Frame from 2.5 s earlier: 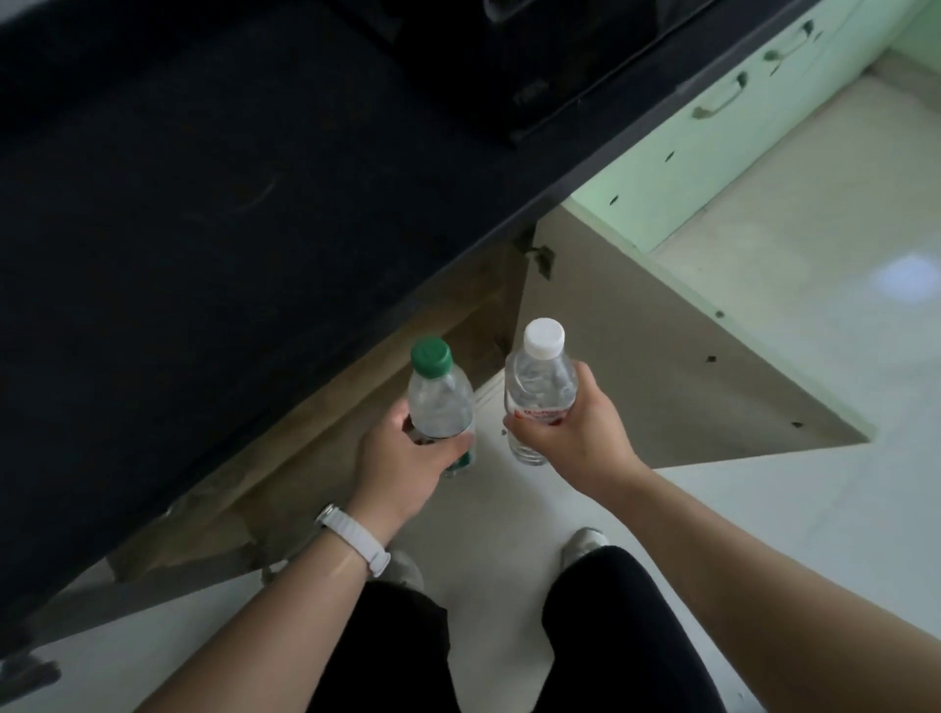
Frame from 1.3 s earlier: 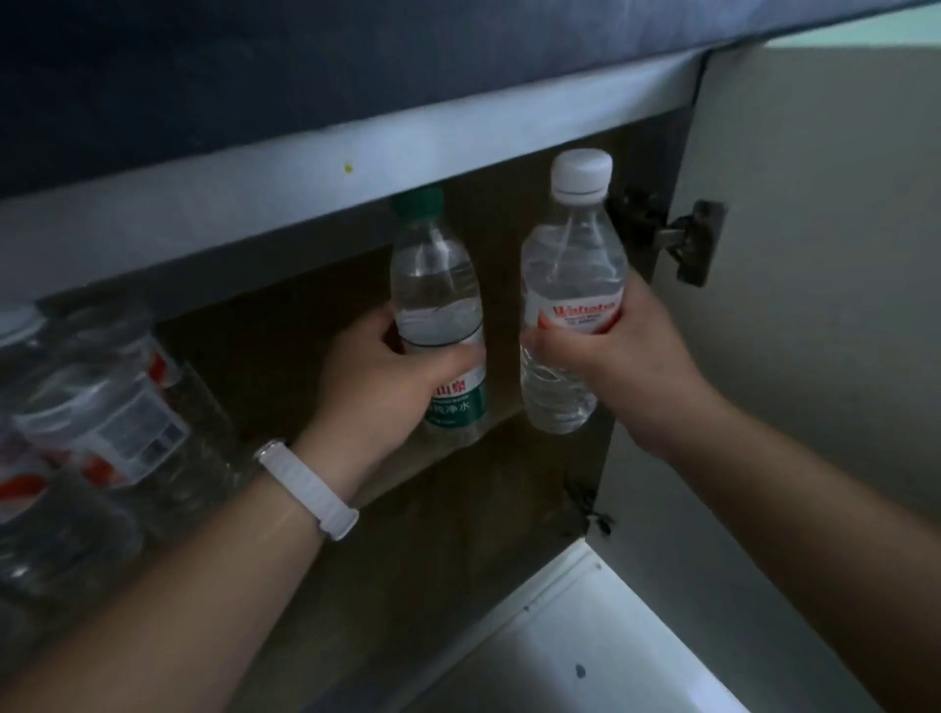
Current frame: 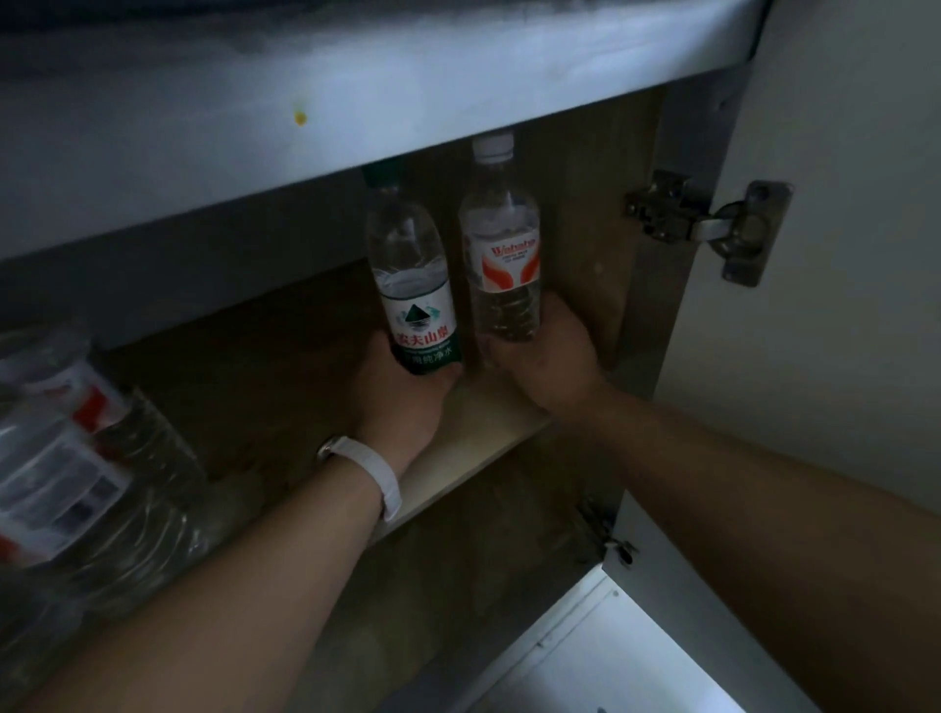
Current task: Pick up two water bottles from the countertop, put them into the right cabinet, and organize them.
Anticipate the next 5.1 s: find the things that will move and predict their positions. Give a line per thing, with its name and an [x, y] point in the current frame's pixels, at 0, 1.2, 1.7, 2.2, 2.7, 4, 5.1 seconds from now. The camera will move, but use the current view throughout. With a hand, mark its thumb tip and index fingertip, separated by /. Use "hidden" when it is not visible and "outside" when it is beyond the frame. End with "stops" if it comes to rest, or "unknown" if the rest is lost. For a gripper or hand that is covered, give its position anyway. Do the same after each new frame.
red-label water bottle: [73, 507] [73, 507] [23, 489] [151, 429] [214, 409] [333, 332] [332, 318]
red-label water bottle: outside outside outside outside outside [203, 376] [237, 349]
left hand: [462, 365]/[410, 327] [207, 593]/[168, 543] outside [5, 562]/outside [34, 557]/outside [288, 430]/[214, 398] [215, 476]/[165, 431]
right hand: [480, 337]/[505, 302] [293, 501]/[317, 421] outside/[107, 459] [126, 548]/[190, 426] [208, 519]/[252, 393] [305, 434]/[348, 378] [281, 455]/[316, 377]

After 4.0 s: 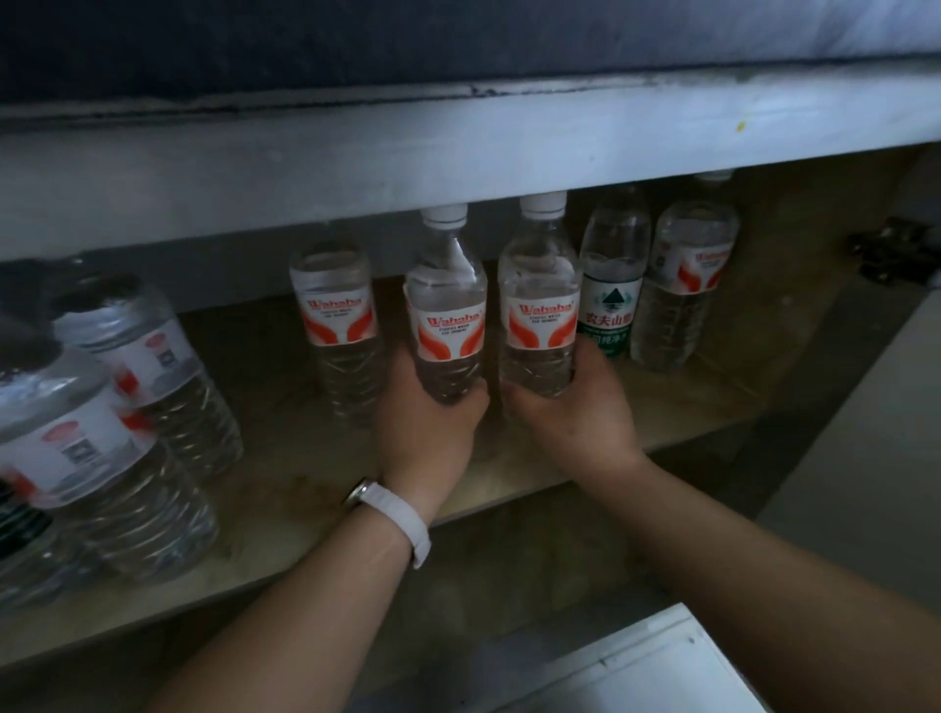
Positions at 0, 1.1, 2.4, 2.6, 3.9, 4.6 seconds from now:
red-label water bottle: [540, 306] [521, 311] stops
red-label water bottle: [85, 456] [85, 456] [153, 387] [211, 366] [250, 338] [255, 335]
left hand: [489, 377]/[444, 336] [443, 395]/[409, 352] [255, 460]/[126, 437] [293, 422]/[168, 389] [313, 381]/[234, 365] [315, 375]/[238, 362]
right hand: [499, 384]/[536, 348] [495, 392]/[525, 338] [329, 383]/[367, 327] [326, 401]/[367, 330] [334, 400]/[364, 342] [335, 390]/[369, 336]

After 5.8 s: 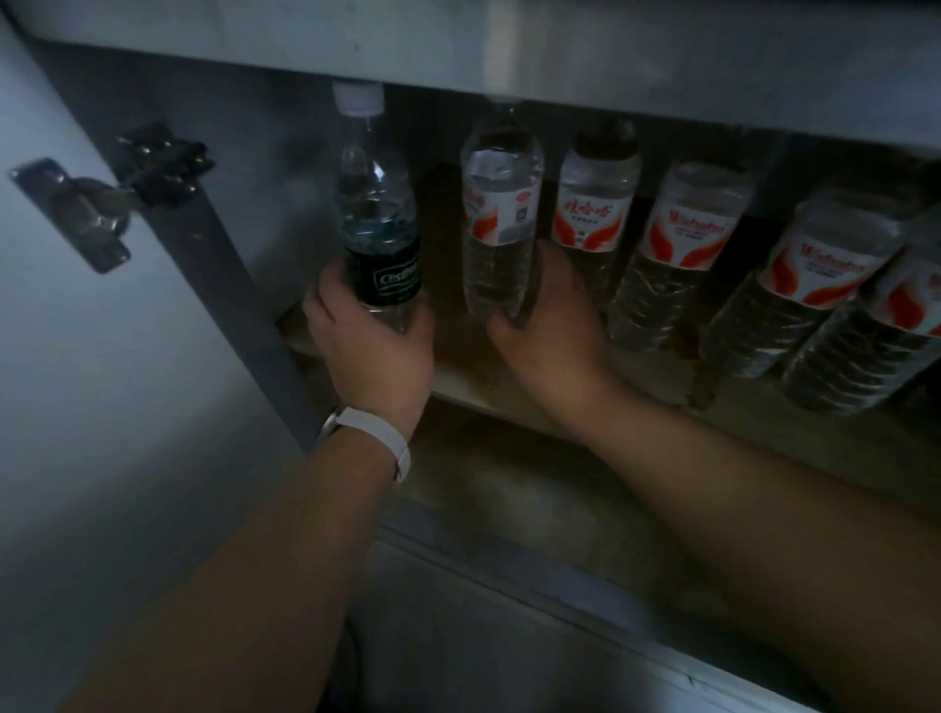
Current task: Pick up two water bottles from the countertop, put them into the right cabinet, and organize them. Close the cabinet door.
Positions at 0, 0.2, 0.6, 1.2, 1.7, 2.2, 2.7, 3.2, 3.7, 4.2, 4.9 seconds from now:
red-label water bottle: [501, 213] [498, 208] [498, 199] [493, 194] [485, 197] [485, 209] hidden hidden hidden hidden hidden
dark-green-label water bottle with white cap: [376, 218] [378, 211] [373, 198] [390, 182] [393, 180] [397, 198] hidden hidden hidden hidden hidden
pale green cabinet door: [118, 397] [118, 397] [118, 397] [118, 397] [118, 397] [118, 397] [118, 397] [118, 397] [118, 397] outside outside
left hand: [425, 302]/[351, 263] [430, 290]/[350, 256] [418, 264]/[364, 230] [427, 259]/[387, 210] [429, 254]/[389, 207] [494, 339]/[489, 291] [609, 516]/[613, 445] unknown
right hand: [483, 302]/[525, 234] [459, 286]/[522, 219] [458, 258]/[528, 211] [459, 257]/[522, 220] [449, 268]/[520, 223] [565, 353]/[588, 315] [759, 560]/[763, 512] unknown

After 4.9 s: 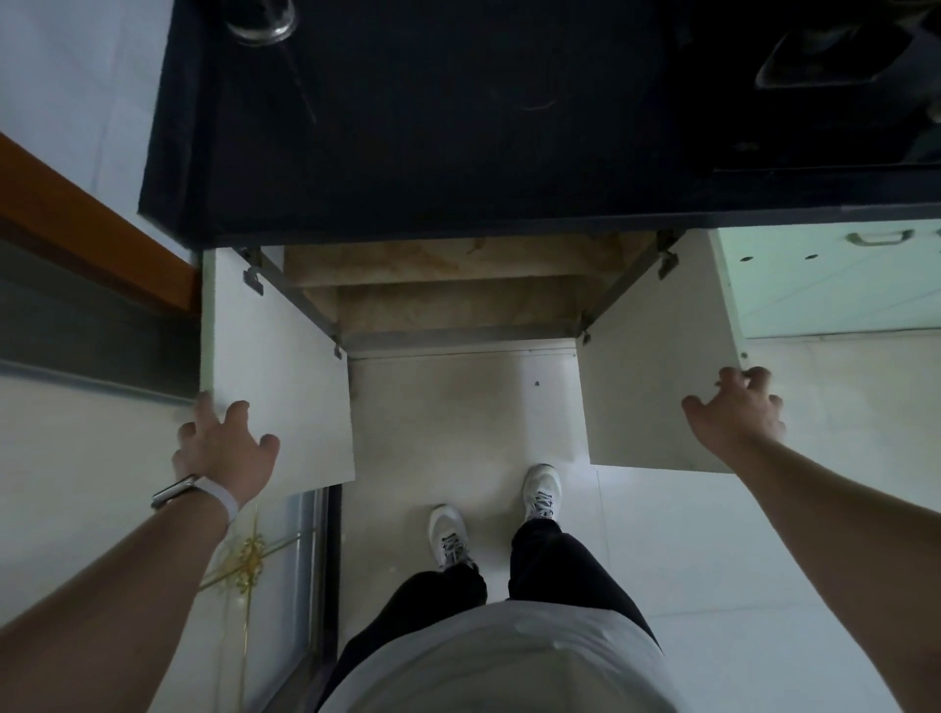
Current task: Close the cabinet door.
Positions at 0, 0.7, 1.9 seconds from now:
pale green cabinet door: [669, 360] [603, 340] [601, 236]
pale green cabinet door: [276, 375] [325, 347] [345, 240]
left hand: [266, 438]/[239, 411] [385, 419]/[390, 387] [439, 247]/[438, 197]
right hand: [692, 403]/[725, 384] [571, 388]/[569, 352] [512, 246]/[493, 200]

